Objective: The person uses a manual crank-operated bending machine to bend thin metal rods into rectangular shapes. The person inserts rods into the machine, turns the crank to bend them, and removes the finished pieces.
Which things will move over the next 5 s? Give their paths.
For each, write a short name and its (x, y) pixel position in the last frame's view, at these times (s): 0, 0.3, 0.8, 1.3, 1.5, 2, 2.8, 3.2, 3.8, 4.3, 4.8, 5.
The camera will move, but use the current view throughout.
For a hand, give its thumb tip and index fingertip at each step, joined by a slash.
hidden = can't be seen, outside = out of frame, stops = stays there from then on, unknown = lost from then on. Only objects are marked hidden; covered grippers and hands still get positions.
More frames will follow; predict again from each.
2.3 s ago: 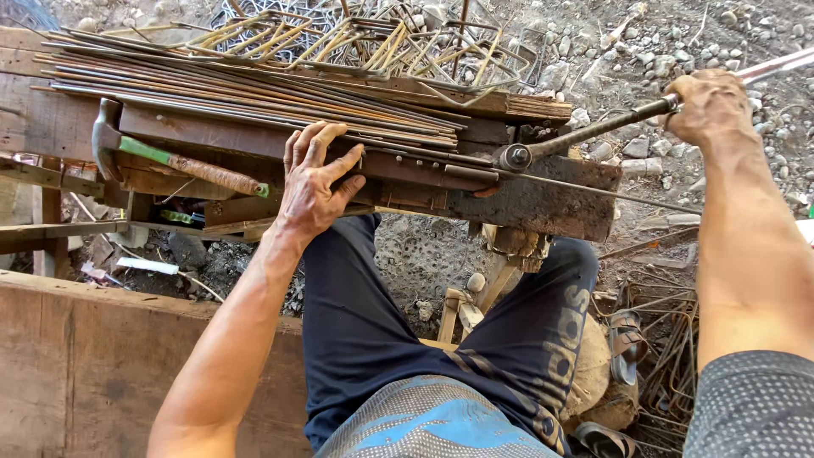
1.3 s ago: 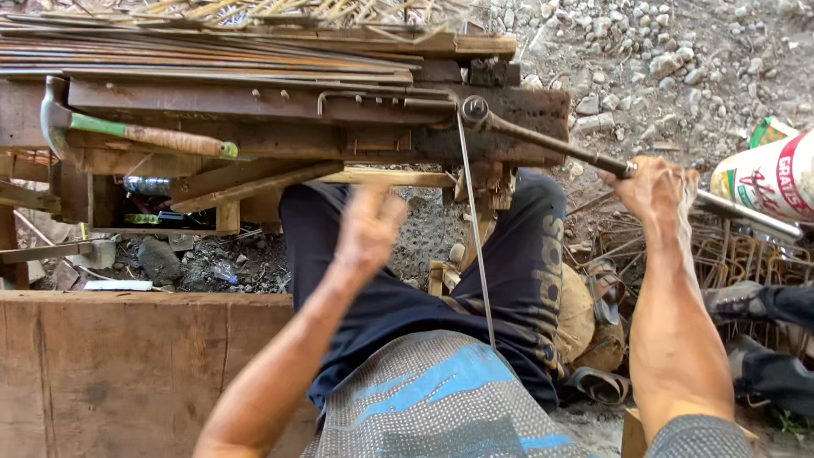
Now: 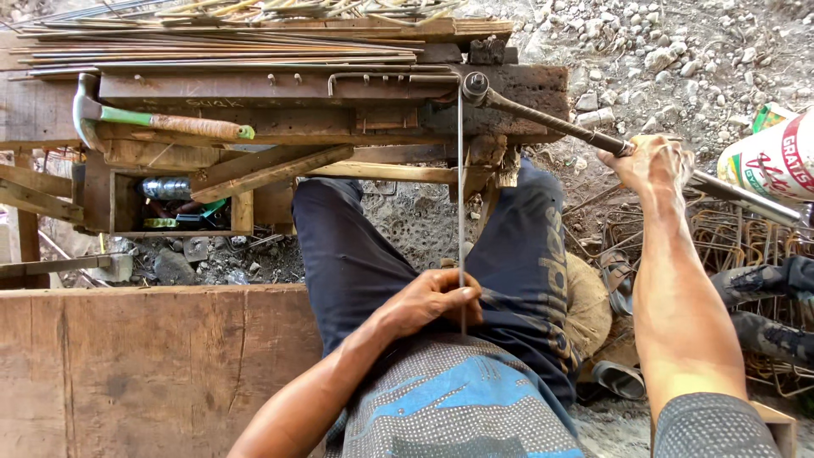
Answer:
long metal bending lever: (621, 149) (621, 145) (626, 139) (633, 134) (655, 129) (641, 127) (613, 35) outside (582, 20) (592, 33) (622, 130) (616, 145)
thin metal rod: (460, 127) (457, 126) (490, 94) (566, 31) (447, 23) (455, 90) (475, 79) (476, 78) (470, 77) (472, 81) (466, 98) (463, 103)
left hand: (475, 292)/(477, 296) (470, 275)/(473, 277) (500, 104)/(506, 112) (646, 120)/(633, 129) (567, 194)/(556, 190) (354, 167)/(373, 161) (407, 146)/(405, 115) (410, 145)/(407, 113) (410, 146)/(400, 115) stops
right hand: (592, 152)/(626, 158) (594, 149)/(625, 157) (598, 145)/(631, 151) (619, 150)/(617, 114) (540, 138)/(527, 92) (545, 133)/(536, 142) (521, 89)/(520, 87) (518, 93)/(516, 90) (565, 31)/(549, 29) (579, 41)/(590, 40) (599, 131)/(620, 141) (595, 149)/(620, 159)

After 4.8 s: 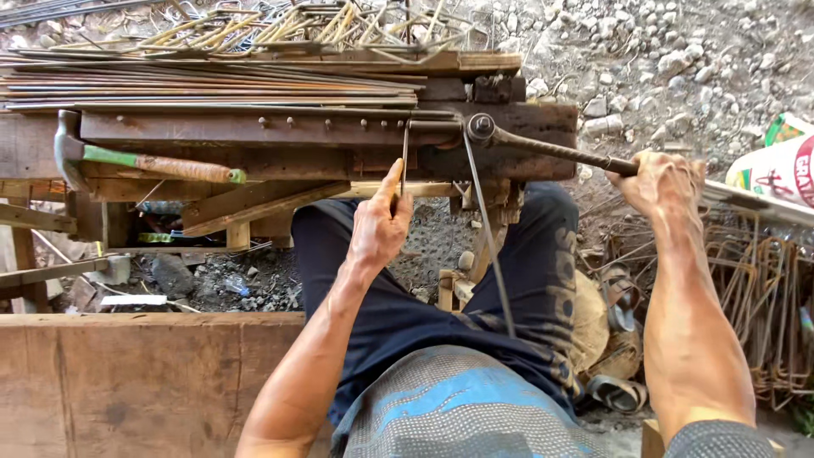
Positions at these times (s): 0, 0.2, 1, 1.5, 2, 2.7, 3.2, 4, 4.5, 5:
long metal bending lever: (631, 168) (624, 184) (618, 207) (621, 198) (628, 196) (636, 98) (622, 79) (584, 32) (598, 36) (601, 52)
thin metal rod: (468, 146) (464, 152) (460, 155) (462, 155) (469, 161) (413, 156) (379, 140) (399, 138) stops
left hand: (406, 196)/(399, 160) (405, 200)/(397, 161) (408, 208)/(398, 165) (413, 228)/(403, 190) (410, 201)/(412, 165) (320, 156)/(329, 134) (312, 162)/(302, 138) (329, 159)/(323, 134) (334, 159)/(323, 134) (340, 159)/(323, 134)
right hand: (606, 169)/(628, 180) (602, 189)/(627, 199) (589, 205)/(617, 213) (602, 197)/(617, 203) (587, 198)/(600, 166) (583, 139)/(550, 146) (506, 115)/(491, 125) (515, 109)/(505, 130) (578, 72)/(567, 23) (580, 57)/(599, 61)

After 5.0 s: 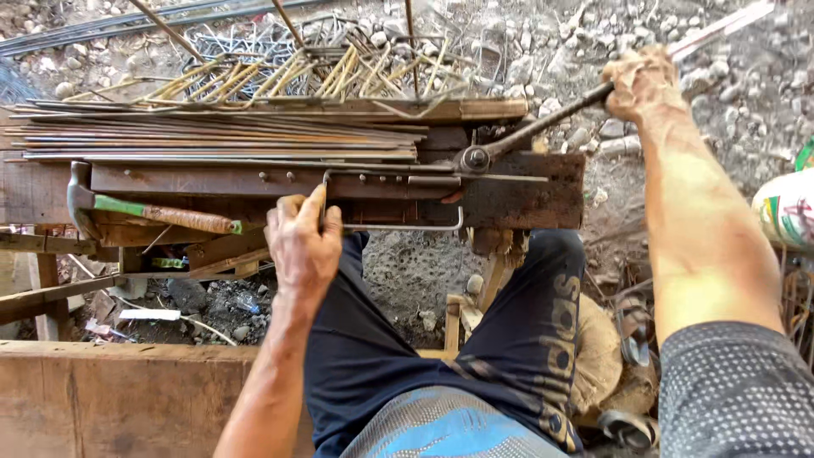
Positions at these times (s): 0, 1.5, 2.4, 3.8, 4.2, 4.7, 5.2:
long metal bending lever: (610, 89) (619, 278) (628, 267) (635, 230) (639, 209) (640, 209) (639, 195)
thin metal rod: (394, 191) (389, 198) (389, 198) (390, 201) (321, 86) (428, 235) (428, 236)
left hand: (335, 210)/(318, 184) (451, 233)/(449, 233) (446, 235)/(451, 224) (352, 220)/(347, 218) (258, 71)/(289, 79) (453, 304)/(449, 279) (458, 301)/(446, 250)
right hand: (589, 94)/(609, 97) (606, 283)/(616, 288) (611, 268)/(618, 266) (617, 228)/(631, 244) (619, 206)/(639, 223) (618, 207)/(636, 221) (612, 188)/(635, 207)

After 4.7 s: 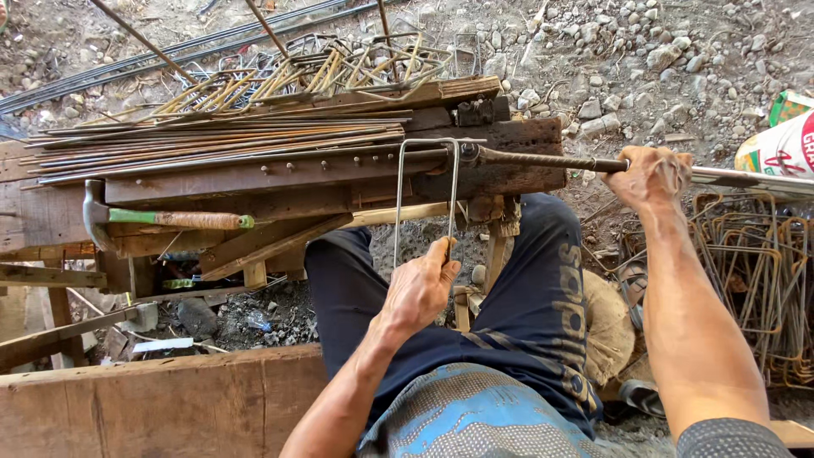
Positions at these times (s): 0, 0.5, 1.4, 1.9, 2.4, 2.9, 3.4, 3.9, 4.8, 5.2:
long metal bending lever: (623, 165) (620, 152) (569, 60) (607, 114) (594, 257) (620, 175) (617, 181) (618, 187) (622, 189) (624, 183)
thin metal rod: (426, 204) (424, 206) (429, 228) (425, 214) (421, 203) (420, 104) (393, 82) (412, 151) (209, 103) (209, 103)
left hand: (457, 264)/(451, 243) (461, 262)/(444, 216) (461, 265)/(453, 222) (457, 261)/(451, 217) (454, 251)/(445, 210) (424, 92)/(451, 90) (331, 152)/(334, 126) (396, 203)/(397, 188) (133, 20)/(122, 19) (168, 153)/(167, 147)
right hand: (602, 166)/(621, 178) (594, 150)/(618, 164) (563, 73)/(576, 75) (603, 103)/(617, 128) (581, 259)/(596, 266) (595, 168)/(623, 188) (598, 172)/(619, 191) (606, 174)/(623, 201) (612, 188)/(624, 204) (609, 185)/(623, 193)

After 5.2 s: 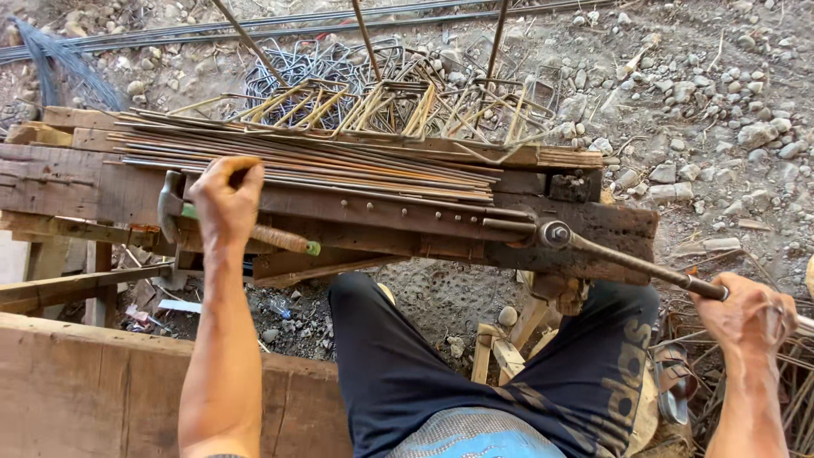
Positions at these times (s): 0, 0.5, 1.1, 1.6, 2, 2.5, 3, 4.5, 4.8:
long metal bending lever: (716, 293) (724, 301) (727, 299) (736, 310) (732, 277) (767, 250) (746, 204) stops
thin metal rod: hidden hidden (308, 144) (317, 153) (424, 220) (363, 205) (353, 198) stops
left hand: (258, 165)/(258, 159) (332, 155)/(329, 138) (345, 158)/(342, 153) (334, 155)/(353, 152) (419, 218)/(441, 219) (404, 214)/(409, 214) (408, 203)/(412, 201) (382, 195)/(389, 200) (386, 196)/(390, 200)
right hand: (694, 285)/(707, 297) (698, 274)/(708, 299) (693, 271)/(705, 290) (698, 271)/(708, 289) (698, 244)/(714, 256) (696, 233)/(723, 180) (578, 224)/(576, 222) (555, 228)/(557, 220) (582, 224)/(582, 212)

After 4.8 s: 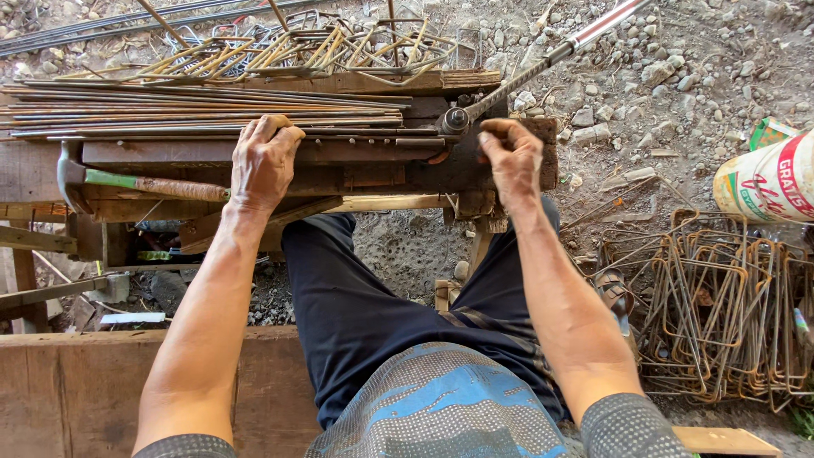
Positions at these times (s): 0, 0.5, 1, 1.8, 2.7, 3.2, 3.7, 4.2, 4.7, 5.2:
long metal bending lever: (567, 47) (562, 40) (583, 53) (621, 104) (602, 266) (612, 245) (603, 257) (614, 224) (624, 198) (627, 179)
left hand: (297, 135)/(302, 138) (279, 141)/(303, 130) (295, 129)/(305, 125) (296, 139)/(304, 126) (301, 134)/(303, 123) (300, 135)/(304, 124) (301, 137)/(303, 128) (299, 136)/(303, 125) (297, 133)/(299, 122) (302, 138)/(302, 122)
right hand: (484, 136)/(482, 125) (560, 78)/(536, 58) (591, 68)/(596, 60) (626, 105)/(644, 123) (580, 258)/(609, 277) (604, 242)/(616, 258) (595, 252)/(615, 276) (619, 226)/(626, 246) (613, 187)/(632, 214) (629, 173)/(637, 193)

